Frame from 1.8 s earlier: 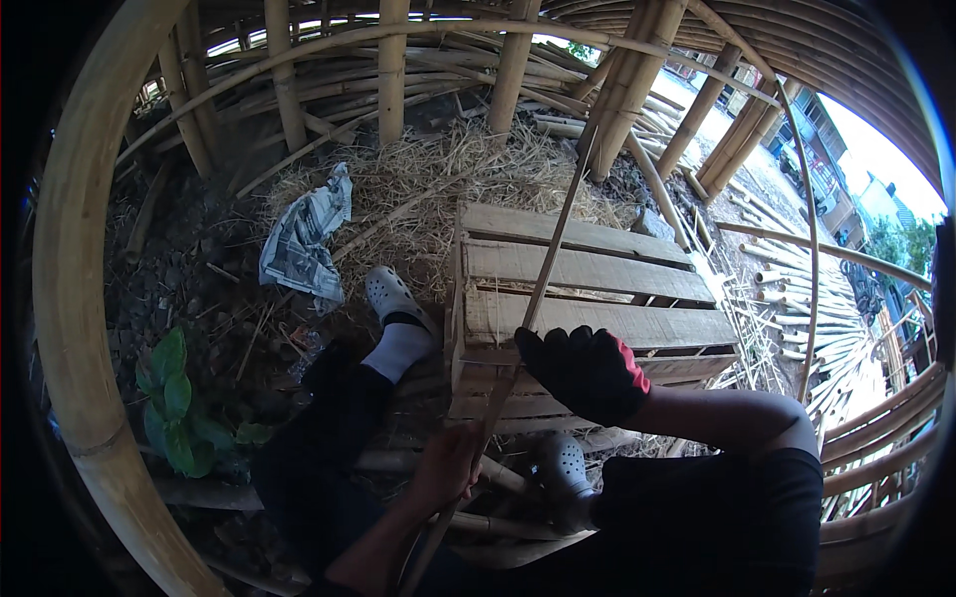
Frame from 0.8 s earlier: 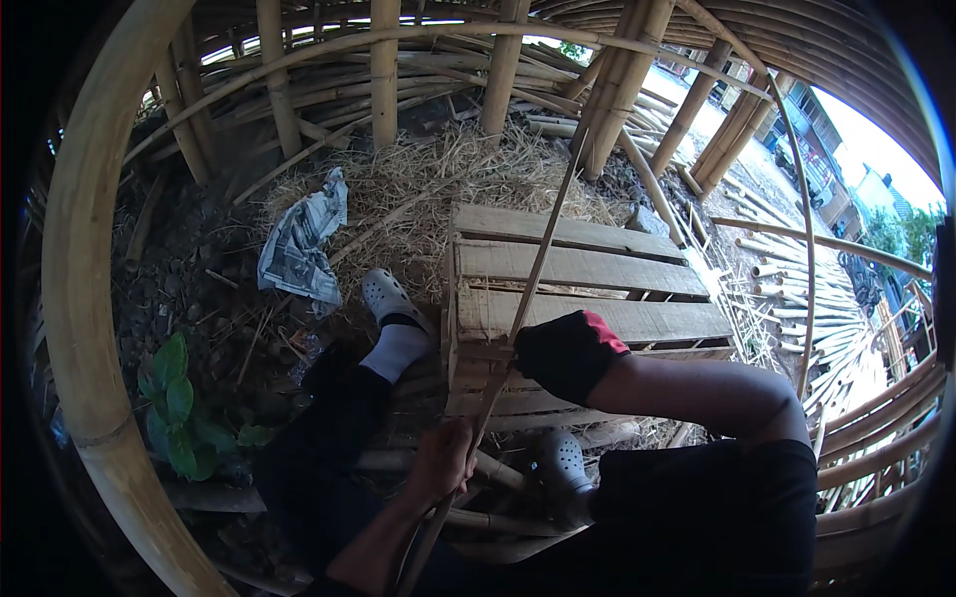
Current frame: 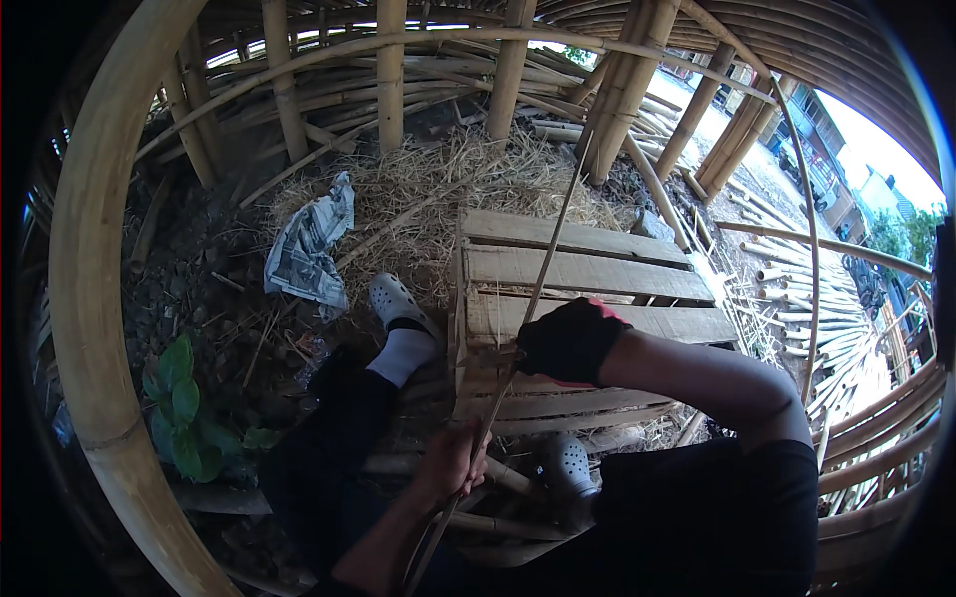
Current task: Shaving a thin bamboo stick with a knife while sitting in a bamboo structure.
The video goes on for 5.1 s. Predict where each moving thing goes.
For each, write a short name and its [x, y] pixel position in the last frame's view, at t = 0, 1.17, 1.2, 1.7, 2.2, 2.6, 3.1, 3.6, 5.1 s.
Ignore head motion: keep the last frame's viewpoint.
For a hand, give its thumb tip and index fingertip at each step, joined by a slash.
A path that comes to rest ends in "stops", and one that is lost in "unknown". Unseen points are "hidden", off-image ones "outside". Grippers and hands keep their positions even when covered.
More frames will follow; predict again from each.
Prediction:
small knife: [508, 357] [507, 352] [510, 347] [492, 293] [474, 309] [481, 266] [482, 317] [454, 319] [510, 323]
right hand: [531, 364]/[542, 354] [531, 358]/[550, 352] [534, 351]/[556, 346] [502, 311]/[530, 286] [497, 320]/[521, 313] [490, 296]/[504, 297] [502, 307]/[480, 295] [475, 313]/[463, 302] [537, 319]/[555, 309]

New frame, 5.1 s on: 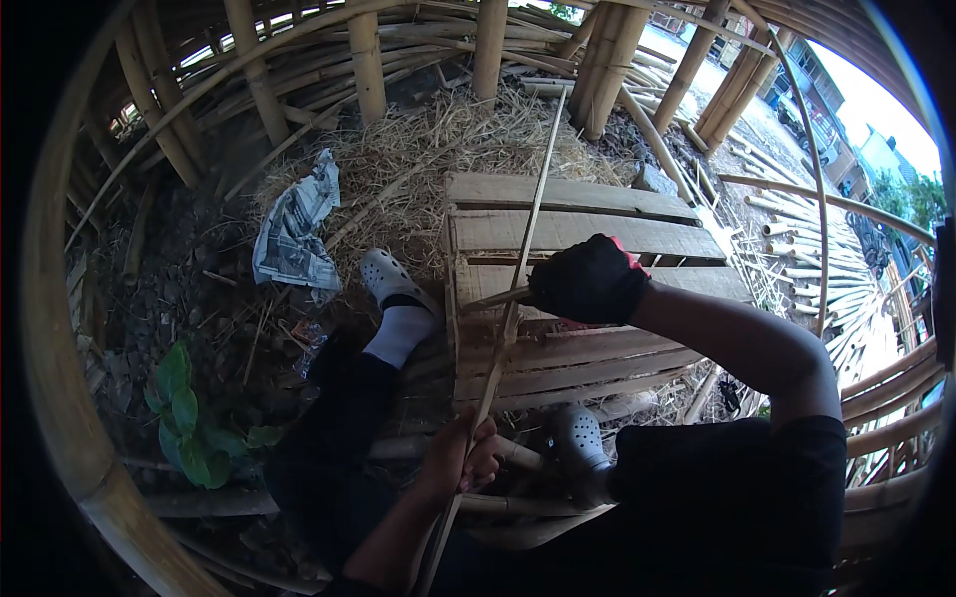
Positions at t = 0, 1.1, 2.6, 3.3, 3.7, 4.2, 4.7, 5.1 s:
thin bamboo stick: [506, 334] [491, 395] [495, 402] [518, 388] [516, 393] [521, 392] [514, 395] [513, 396]
small knife: [505, 297] [483, 285] [493, 321] [513, 325] [525, 327] [593, 191] [566, 186] [573, 177]
left hand: [466, 396]/[479, 436] [443, 403]/[492, 433] [476, 409]/[479, 454] [493, 418]/[498, 458] [491, 422]/[501, 465] [493, 424]/[501, 468] [487, 421]/[492, 466] [486, 415]/[496, 461]
right hand: [533, 290]/[553, 278] [507, 295]/[497, 319] [515, 326]/[537, 331] [632, 149]/[653, 176] [543, 330]/[577, 312] [600, 196]/[632, 214] [578, 165]/[598, 207] [587, 158]/[599, 197]

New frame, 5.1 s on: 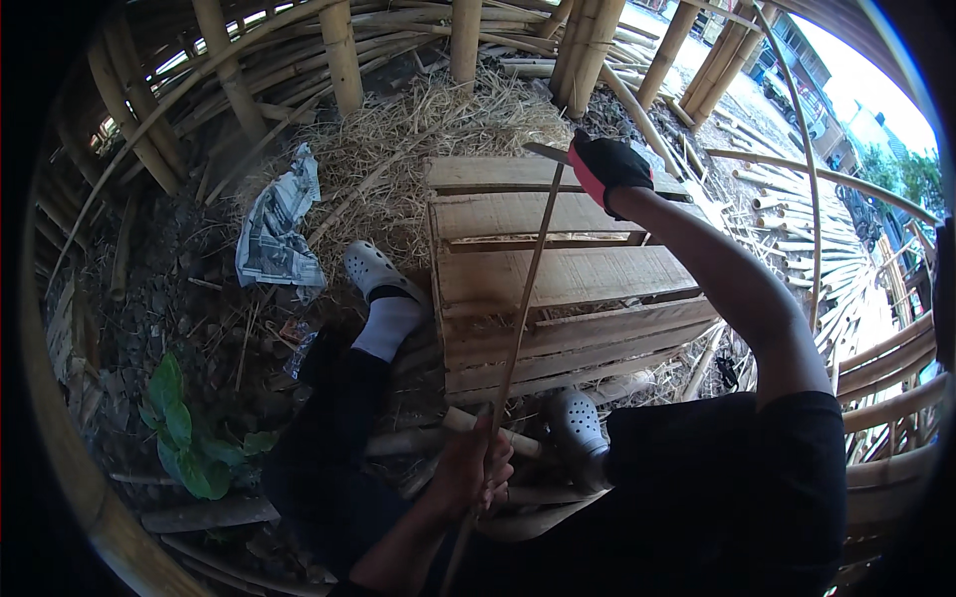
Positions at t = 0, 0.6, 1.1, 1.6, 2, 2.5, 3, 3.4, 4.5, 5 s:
small knife: [557, 155] [539, 173] [542, 165] [546, 171] [545, 175] [522, 226] [540, 193] [550, 205] [534, 211] [547, 185]
left hand: [480, 407]/[493, 453] [480, 403]/[494, 448] [484, 399]/[492, 445] [483, 397]/[494, 443] [484, 397]/[496, 443] [484, 395]/[496, 439] [486, 393]/[497, 434] [484, 402]/[498, 446] [487, 385]/[496, 432] [490, 379]/[497, 427]
right hand: [570, 135]/[585, 175] [569, 143]/[579, 181] [562, 142]/[573, 180] [563, 148]/[580, 188] [567, 153]/[578, 191] [548, 185]/[567, 226] [559, 168]/[578, 210] [568, 177]/[581, 212] [556, 178]/[572, 219] [558, 169]/[578, 212]

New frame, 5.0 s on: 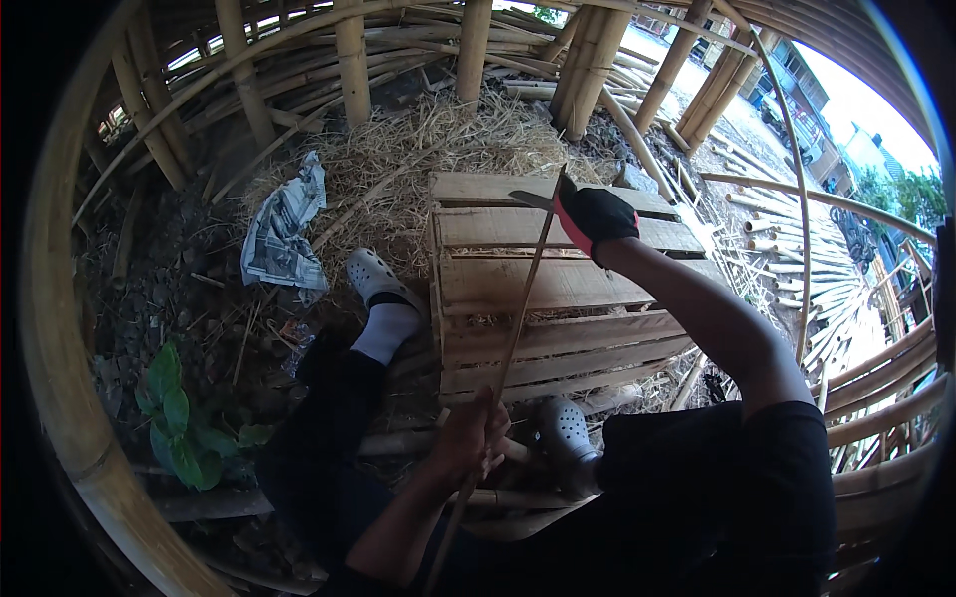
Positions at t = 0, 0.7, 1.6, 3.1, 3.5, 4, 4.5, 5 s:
thin bamboo stick: [503, 376] [503, 375] [507, 382] [493, 352] [493, 348] stops
small knife: [542, 203] [532, 233] [529, 277] [524, 200] [535, 171] [522, 192] [506, 228] [535, 194]
left hand: [483, 380]/[488, 425] [485, 378]/[490, 423] [466, 426]/[483, 448] [461, 400]/[467, 439] [464, 393]/[468, 436] stops
right hand: [553, 188]/[570, 229] [553, 209]/[570, 249] [543, 245]/[569, 284] [534, 198]/[554, 222] [542, 184]/[559, 207] [536, 198]/[554, 219] [534, 220]/[544, 231] [544, 217]/[556, 234]

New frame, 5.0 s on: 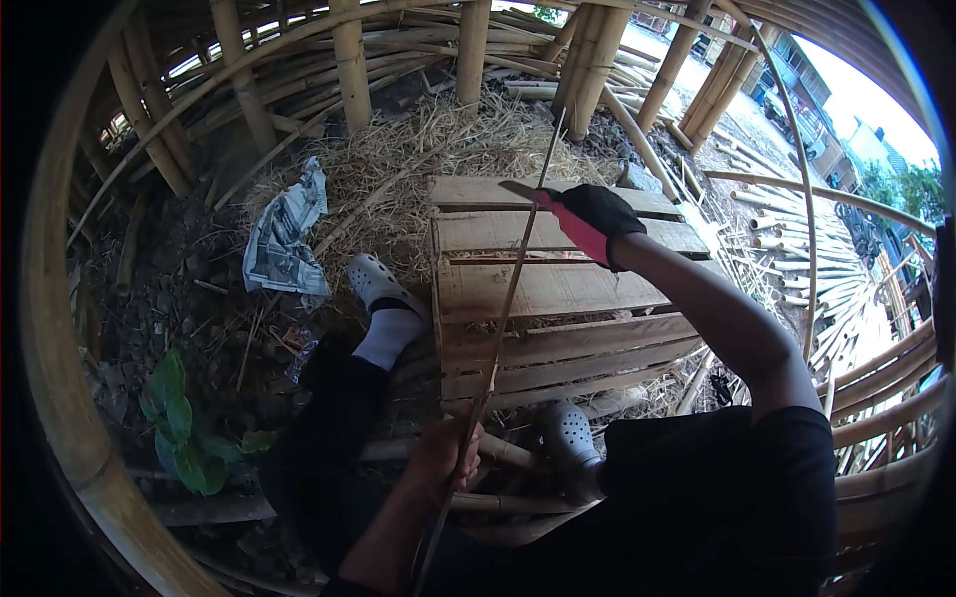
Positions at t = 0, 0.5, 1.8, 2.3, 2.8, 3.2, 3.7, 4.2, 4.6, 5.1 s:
thin bamboo stick: [497, 349] [495, 345] [495, 347] [495, 349] [492, 351] [492, 352] [500, 357] [506, 338] [502, 325] [488, 325]
small knife: [532, 194] [493, 256] [490, 293] [520, 226] [483, 330] [482, 331] [521, 242] [534, 192] [535, 190] [492, 242]
left hand: [466, 398]/[470, 439] [470, 400]/[473, 438] [469, 392]/[477, 432] [469, 391]/[473, 433] [468, 398]/[473, 438] [465, 396]/[476, 435] [461, 442]/[474, 463] [460, 441]/[479, 458] [461, 427]/[478, 440] [455, 402]/[475, 433]
right hand: [541, 217]/[555, 234] [514, 234]/[538, 255] [514, 272]/[521, 265] [531, 234]/[541, 230] [499, 306]/[516, 305] [497, 315]/[517, 317] [538, 230]/[555, 241] [555, 179]/[573, 209] [555, 178]/[573, 196] [525, 245]/[526, 259]

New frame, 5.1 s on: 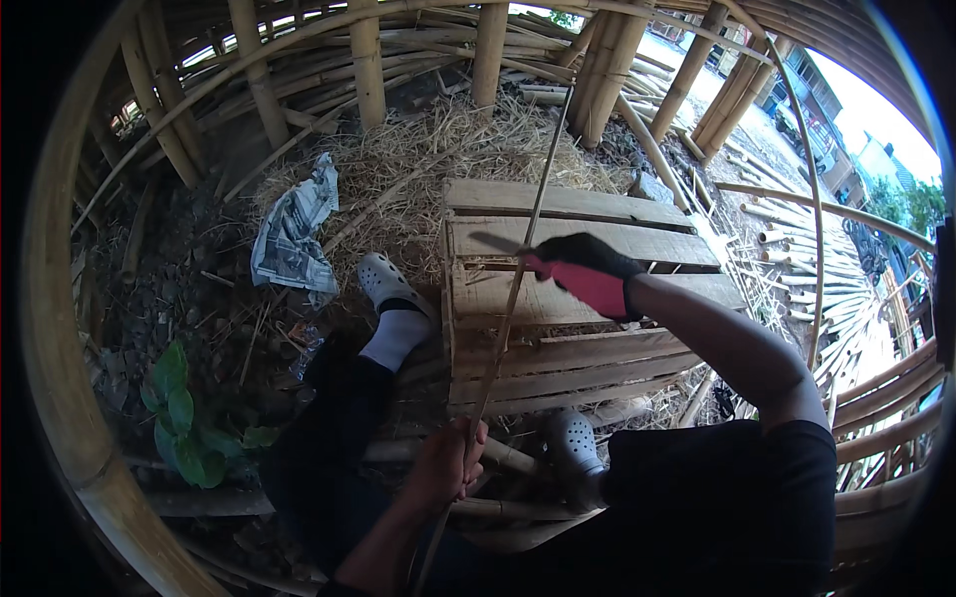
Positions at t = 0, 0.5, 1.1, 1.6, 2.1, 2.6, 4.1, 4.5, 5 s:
thin bamboo stick: [503, 331] [502, 334] [499, 334] [507, 335] [509, 337] [512, 335] [519, 354] [529, 349] [527, 347]
small knife: [511, 248] [513, 252] [507, 261] [503, 305] [543, 207] [507, 314] [507, 340] [537, 317] [484, 169]
left hand: [466, 408]/[484, 440] [464, 406]/[475, 442] [460, 405]/[476, 444] [462, 407]/[477, 445] [464, 409]/[478, 449] [468, 404]/[482, 446] [475, 410]/[488, 448] [483, 408]/[488, 447] [487, 410]/[489, 446]
right hand: [544, 253]/[544, 267] [548, 264]/[551, 275] [531, 281]/[544, 297] [527, 302]/[542, 312] [539, 268]/[540, 291] [522, 333]/[542, 318] [508, 311]/[540, 343] [514, 297]/[552, 334] [502, 194]/[552, 204]

